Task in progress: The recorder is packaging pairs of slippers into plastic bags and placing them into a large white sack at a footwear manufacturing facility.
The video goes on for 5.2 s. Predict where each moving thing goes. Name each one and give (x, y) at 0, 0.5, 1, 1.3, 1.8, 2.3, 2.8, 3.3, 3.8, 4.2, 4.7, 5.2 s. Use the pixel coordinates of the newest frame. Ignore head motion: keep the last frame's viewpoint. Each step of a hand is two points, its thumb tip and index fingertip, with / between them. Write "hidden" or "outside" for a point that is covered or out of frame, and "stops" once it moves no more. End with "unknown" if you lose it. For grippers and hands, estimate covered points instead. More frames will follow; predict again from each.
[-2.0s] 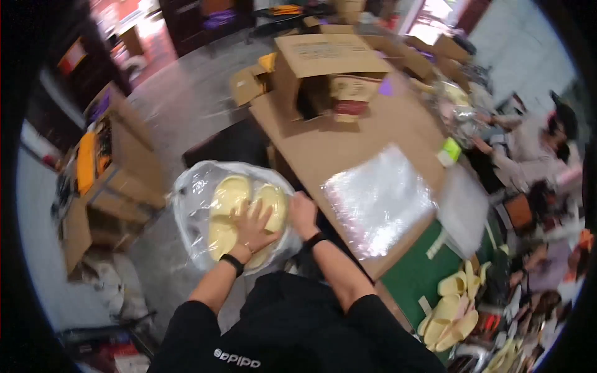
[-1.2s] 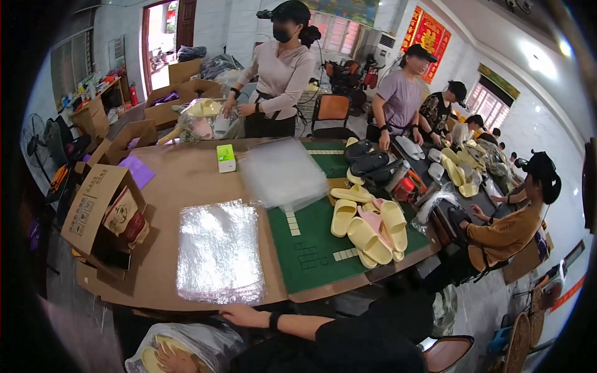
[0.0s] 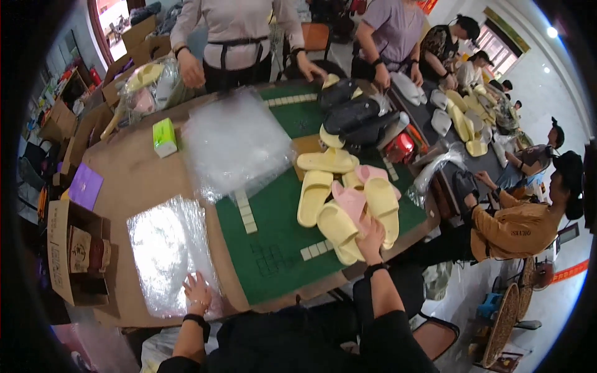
pair of yellow slippers: (360, 222) (351, 221) (271, 259) (263, 268) (269, 265) (270, 257) (243, 284) (255, 267) (250, 297) (265, 293) (236, 300) (244, 292)
clear plastic bag: (173, 256) (173, 256) (173, 256) (173, 256) (173, 256) (177, 261) (176, 262) (178, 260) (193, 252) (187, 255) (185, 251) (185, 248)
left hand: (207, 291)/(194, 274) (214, 287)/(201, 270) (196, 299)/(183, 276) (196, 303)/(184, 283) (207, 295)/(199, 276) (203, 295)/(197, 278) (205, 291)/(206, 279) (207, 284)/(210, 274) (204, 264)/(210, 258) (217, 281)/(214, 264) (207, 276)/(203, 257) (203, 272)/(202, 258)
right hand: (356, 239)/(371, 221) (373, 217)/(373, 209) (279, 260)/(279, 255) (271, 271)/(281, 265) (271, 268)/(281, 251) (278, 259)/(283, 250) (255, 288)/(251, 272) (262, 266)/(260, 254) (259, 295)/(254, 283) (276, 290)/(268, 279) (247, 299)/(239, 287) (251, 289)/(252, 283)

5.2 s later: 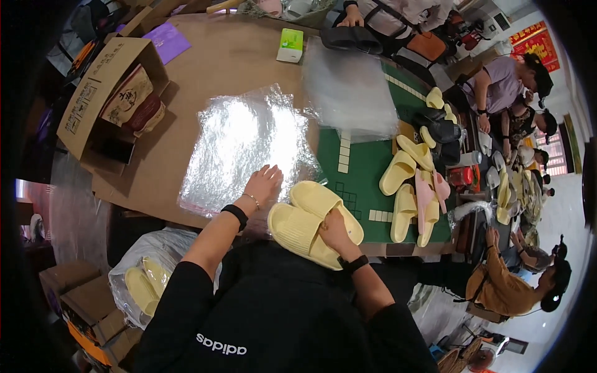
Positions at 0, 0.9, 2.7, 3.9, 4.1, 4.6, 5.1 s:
pair of yellow slippers: (313, 224) (293, 182) (294, 165) (278, 163) stops
clear plastic bag: (266, 154) (285, 169) (286, 154) (265, 157) stops
left hand: (274, 186)/(280, 172) (317, 222)/(325, 204) (150, 136)/(135, 149) unknown
right hand: (318, 224)/(320, 219) (290, 194)/(301, 178) (298, 201)/(309, 180) (284, 197)/(294, 174) (284, 197)/(296, 174) unknown

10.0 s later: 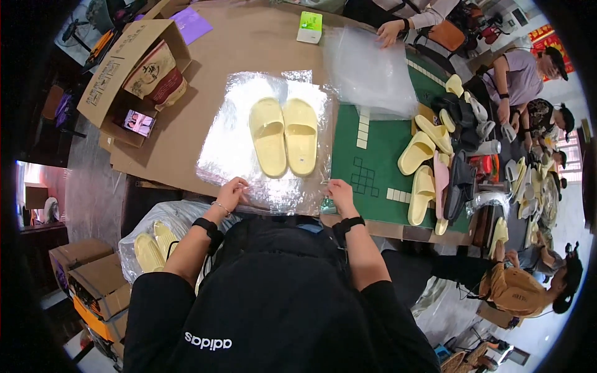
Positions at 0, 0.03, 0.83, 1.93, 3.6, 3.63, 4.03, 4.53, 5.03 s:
large white woven sack: (159, 238) (159, 238) (159, 238) (159, 238) (159, 238) (159, 238) (159, 238) (182, 250) (181, 247)
pair of yellow slippers: (284, 136) (284, 136) (284, 136) (284, 136) (149, 257) (153, 262) (156, 256) (174, 262) (166, 290)
clear plastic bag: (285, 147) (286, 148) (287, 150) (290, 143) (143, 279) (146, 283) (150, 276) (168, 281) (158, 309)
left hand: (242, 189)/(247, 185) (242, 190)/(248, 186) (239, 198)/(249, 191) (268, 196)/(271, 184) (179, 290)/(162, 280) (179, 289)/(163, 278) (180, 284)/(161, 275) (197, 301)/(198, 302) (196, 302)/(198, 301)
right hand: (328, 182)/(326, 182) (329, 183)/(328, 183) (340, 187)/(333, 177) (332, 186)/(334, 185) (173, 272)/(170, 272) (174, 276)/(171, 277) (168, 275)/(170, 272) (187, 270)/(183, 267) (175, 299)/(144, 292)

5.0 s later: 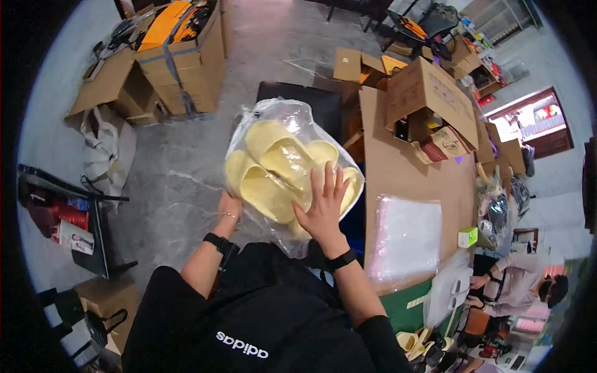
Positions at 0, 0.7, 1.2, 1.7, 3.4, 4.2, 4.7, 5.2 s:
large white woven sack: (291, 173) (297, 172) (295, 168) (290, 168) (289, 173) (289, 175) (277, 183) (282, 184)
pair of yellow slippers: (272, 173) (269, 168) (276, 177) (266, 165) (261, 180) (251, 183) (254, 189) (251, 189)
clear plastic bag: (275, 177) (272, 171) (279, 173) (266, 164) (262, 177) (251, 183) (254, 189) (251, 189)
left hand: (235, 195)/(232, 195) (231, 191)/(237, 192) (230, 190)/(237, 190) (327, 188)/(333, 191) (258, 217)/(264, 212) (267, 219)/(261, 181) (280, 221)/(295, 184) (279, 226)/(293, 192)
right hand: (296, 202)/(314, 169) (268, 209)/(263, 183) (289, 222)/(281, 197) (255, 212)/(255, 194) (284, 224)/(270, 207) (268, 234)/(263, 224) (341, 184)/(346, 183) (348, 186)/(349, 189)

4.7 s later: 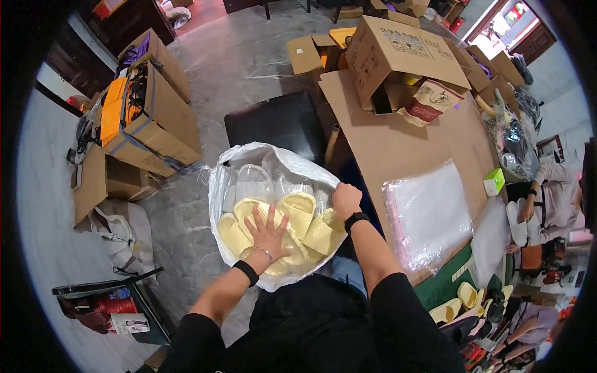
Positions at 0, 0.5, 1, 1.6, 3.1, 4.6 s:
large white woven sack: (275, 214) (280, 214) (270, 212) (270, 212) (271, 207) (302, 193)
pair of yellow slippers: (254, 233) (253, 231) (247, 229) (242, 231) (234, 211) (234, 211)
clear plastic bag: (254, 233) (253, 231) (247, 229) (242, 231) (234, 211) (234, 211)
left hand: (289, 255)/(288, 215) (292, 257)/(292, 220) (273, 248)/(274, 219) (258, 235)/(255, 212) (181, 220)/(188, 217) (203, 232)/(213, 216)
right hand: (335, 193)/(340, 188) (340, 196)/(344, 197) (386, 287)/(389, 284) (445, 340)/(440, 351) (339, 187)/(340, 195) (400, 172)/(396, 180)

